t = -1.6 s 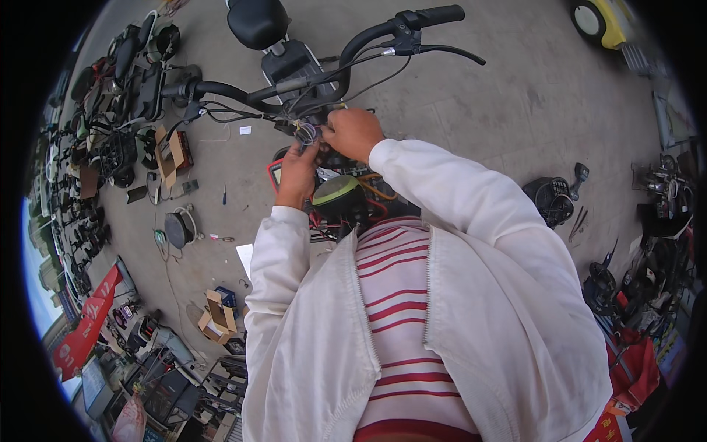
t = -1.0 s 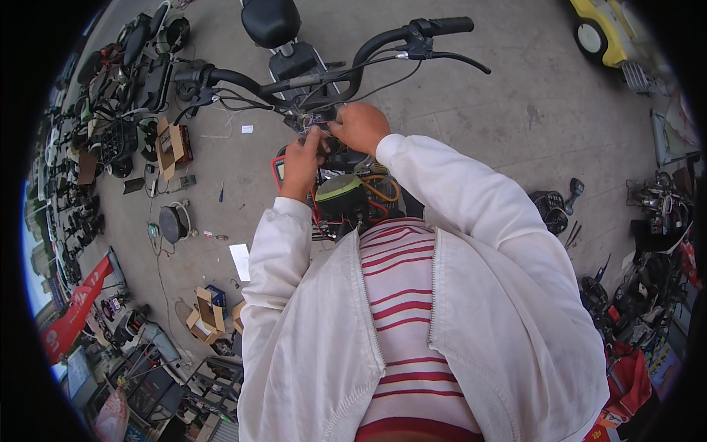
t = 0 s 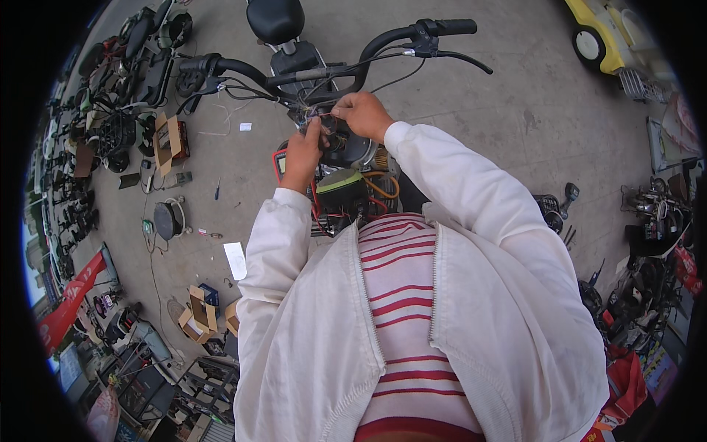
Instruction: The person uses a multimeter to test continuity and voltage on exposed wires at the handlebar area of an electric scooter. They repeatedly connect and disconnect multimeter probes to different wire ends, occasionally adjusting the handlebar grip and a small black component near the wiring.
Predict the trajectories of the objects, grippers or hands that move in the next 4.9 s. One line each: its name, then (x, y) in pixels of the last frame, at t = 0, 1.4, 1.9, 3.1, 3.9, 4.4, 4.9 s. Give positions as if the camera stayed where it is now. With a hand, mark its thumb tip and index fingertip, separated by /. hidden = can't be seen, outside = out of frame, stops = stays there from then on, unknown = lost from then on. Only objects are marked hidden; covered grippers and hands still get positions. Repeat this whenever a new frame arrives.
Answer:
left hand: (315, 118)/(325, 134) (323, 117)/(333, 126) (317, 117)/(328, 130) (326, 128)/(330, 134) stops
right hand: (334, 112)/(336, 112) (370, 256)/(368, 256) (355, 131)/(351, 122) (339, 116)/(341, 114) (340, 122)/(341, 117) stops

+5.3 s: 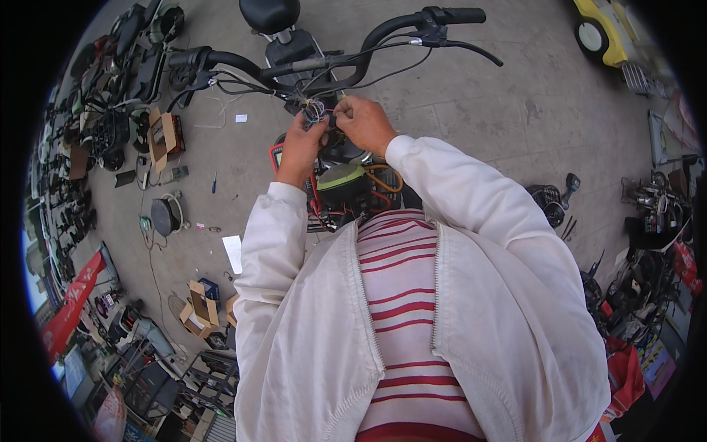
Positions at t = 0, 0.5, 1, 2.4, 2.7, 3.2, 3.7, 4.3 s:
bundle of thin colored wires: (315, 110) (314, 111) (313, 110) (299, 117) (298, 116) (289, 115) (294, 113) (300, 118)
black LED headlight with silver rim: (347, 147) (347, 147) (347, 147) (350, 147) (342, 142) (333, 140) (341, 138) (344, 137)
left hand: (327, 115)/(326, 117) (332, 113)/(328, 114) (330, 113)/(327, 115) (314, 116)/(317, 119) (310, 115)/(314, 118) (301, 116)/(306, 118) (307, 111)/(312, 115) (313, 117)/(317, 120)
right hand: (337, 114)/(339, 112) (338, 116)/(341, 115) (378, 106)/(378, 106) (366, 126)/(353, 110) (366, 126)/(356, 117) (368, 129)/(357, 122) (414, 65)/(399, 69) (428, 21)/(413, 19)

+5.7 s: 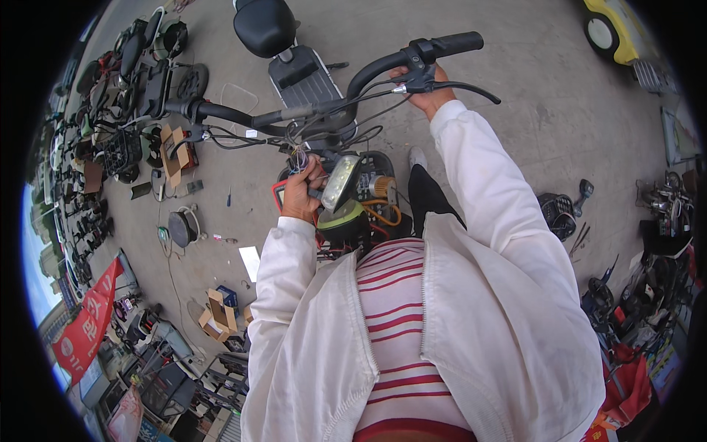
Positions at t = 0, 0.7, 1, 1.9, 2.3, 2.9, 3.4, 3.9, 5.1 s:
right hand: (417, 48)/(412, 56) (419, 46)/(412, 53) (418, 46)/(412, 53) (357, 159)/(366, 142) (343, 205)/(343, 155) (355, 198)/(353, 152) (357, 194)/(349, 152) stops

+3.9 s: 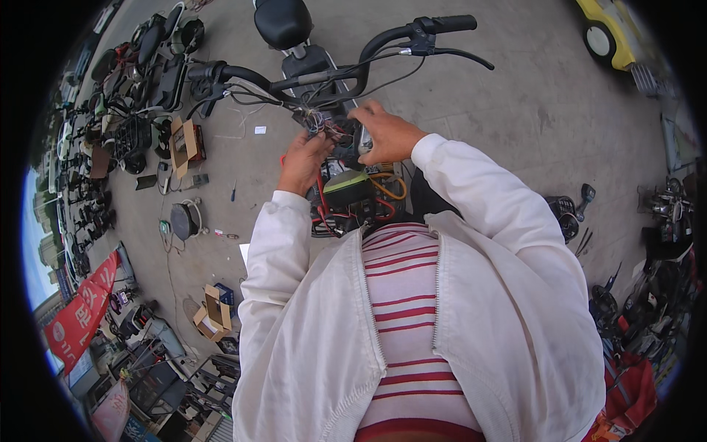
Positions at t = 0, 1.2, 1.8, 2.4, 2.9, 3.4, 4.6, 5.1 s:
black LED headlight with silver rim: (353, 139) (354, 139) (345, 158) stops
right hand: (367, 158)/(355, 117) (364, 160)/(354, 116) (343, 134)/(344, 132) (340, 139)/(344, 135) (348, 137)/(353, 133) (335, 127)/(339, 127) (333, 132)/(334, 135) (332, 141)/(334, 140)

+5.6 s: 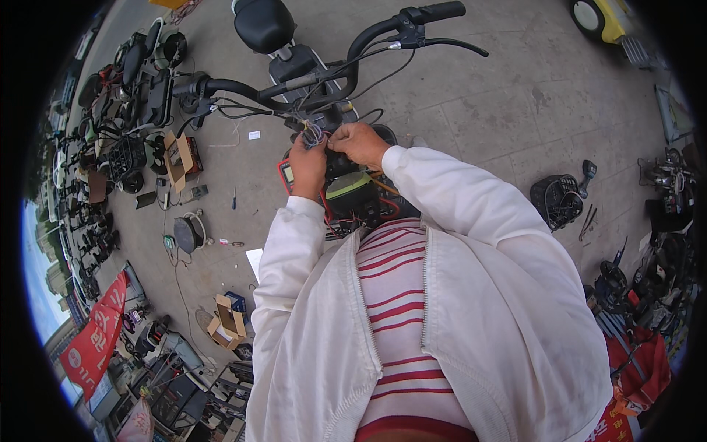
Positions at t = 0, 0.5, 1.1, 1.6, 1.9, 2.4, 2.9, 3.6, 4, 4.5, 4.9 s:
left hand: (325, 136)/(321, 136) (322, 133)/(318, 131) (325, 131)/(320, 130) (317, 144)/(316, 139) (317, 143)/(319, 139) (318, 144)/(319, 144) (317, 143)/(323, 146) (329, 154)/(327, 149) (330, 156)/(329, 150) (330, 155)/(325, 153) (335, 154)/(332, 149)
right hand: (328, 145)/(331, 145) (332, 146)/(335, 147) (338, 151)/(340, 148) (349, 141)/(350, 143) (352, 139)/(352, 142) (351, 132)/(351, 136) (346, 135)/(348, 135) (351, 134)/(353, 134) (338, 157)/(341, 150) stops

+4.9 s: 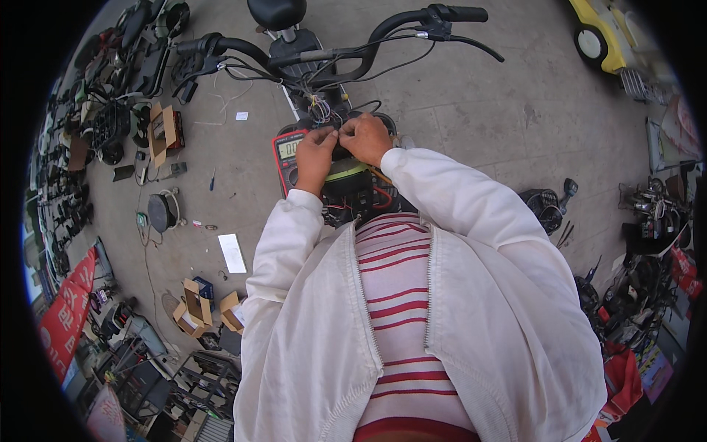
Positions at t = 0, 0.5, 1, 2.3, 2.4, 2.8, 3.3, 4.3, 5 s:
left hand: (334, 135)/(330, 130) (331, 133)/(327, 127) (325, 133)/(324, 130) (315, 130)/(312, 121) (318, 131)/(312, 121) (315, 127)/(311, 122) (312, 129)/(312, 122) (319, 133)/(317, 124) (332, 133)/(326, 128)
right hand: (343, 137)/(344, 133) (344, 142)/(345, 134) (346, 140)/(345, 133) (354, 148)/(352, 138) (354, 148)/(352, 138) (355, 145)/(351, 137) (354, 143)/(351, 136) (329, 132)/(323, 128) (330, 126)/(330, 124)

